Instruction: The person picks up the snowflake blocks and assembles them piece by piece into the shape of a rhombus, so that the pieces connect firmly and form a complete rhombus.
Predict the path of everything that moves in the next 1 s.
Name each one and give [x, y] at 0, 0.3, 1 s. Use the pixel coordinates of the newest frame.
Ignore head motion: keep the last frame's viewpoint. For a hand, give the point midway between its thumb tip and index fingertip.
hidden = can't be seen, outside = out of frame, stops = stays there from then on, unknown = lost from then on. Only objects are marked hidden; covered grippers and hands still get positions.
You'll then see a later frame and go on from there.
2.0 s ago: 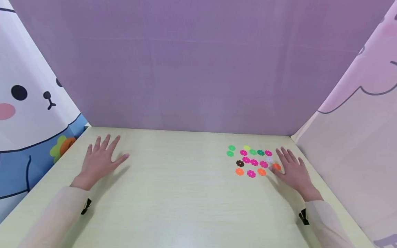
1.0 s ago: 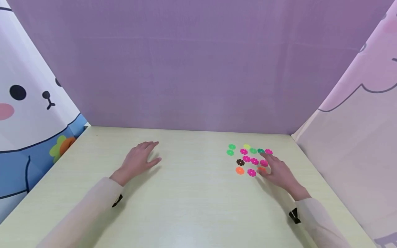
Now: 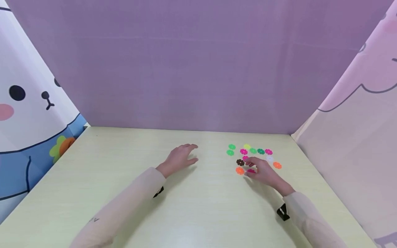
left hand: [196, 154] [204, 152] [221, 151]

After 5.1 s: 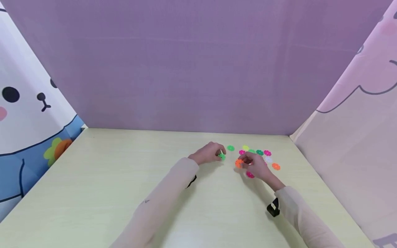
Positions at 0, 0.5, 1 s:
light green snowflake block: [222, 157] [213, 156] [207, 158]
orange snowflake block: [239, 164] [234, 161] [221, 160]
left hand: [223, 158] [213, 158] [207, 160]
right hand: [239, 163] [233, 160] [220, 158]

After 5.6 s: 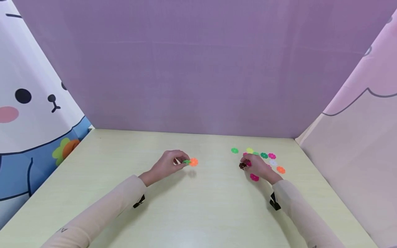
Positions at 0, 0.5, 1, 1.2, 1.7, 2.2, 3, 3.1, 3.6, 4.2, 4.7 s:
dark brown snowflake block: [243, 166] [243, 167] [235, 163] [229, 161] [212, 160] [203, 161] [199, 162] stops
right hand: [242, 166] [242, 167] [236, 163] [230, 161] [214, 161] [205, 161] [200, 162] stops

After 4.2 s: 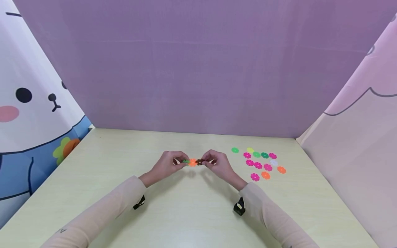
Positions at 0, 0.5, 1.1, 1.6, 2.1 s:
right hand: [201, 162] [201, 162] [202, 161] [202, 162] [211, 158]

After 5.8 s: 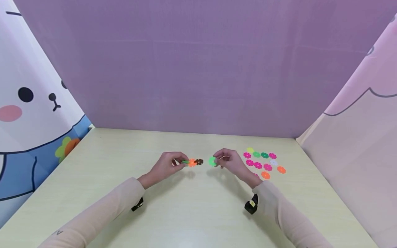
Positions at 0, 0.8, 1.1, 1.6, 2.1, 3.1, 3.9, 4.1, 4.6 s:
light green snowflake block: [213, 161] [206, 163] [205, 162] [204, 160] [205, 159] [200, 157] stops
right hand: [213, 159] [207, 160] [206, 159] [205, 158] [204, 157] [224, 159] [250, 175] [251, 176] [253, 176]

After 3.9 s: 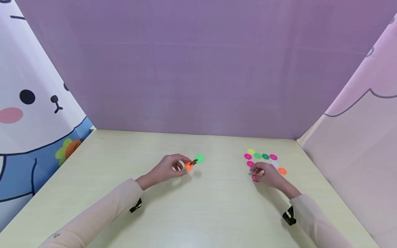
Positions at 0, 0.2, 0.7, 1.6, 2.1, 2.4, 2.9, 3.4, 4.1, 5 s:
magenta snowflake block: [256, 179] [255, 178] [257, 178] [244, 165] [229, 162] [219, 161] [210, 158] [209, 157] [207, 157] [204, 159]
left hand: [187, 168] [187, 168] [187, 168] [188, 169] [189, 168] [190, 168] [191, 166] [192, 166] [193, 163] [195, 160]
right hand: [251, 175] [252, 177] [254, 177] [245, 166] [230, 162] [220, 161] [211, 159] [209, 158] [208, 158] [204, 159]

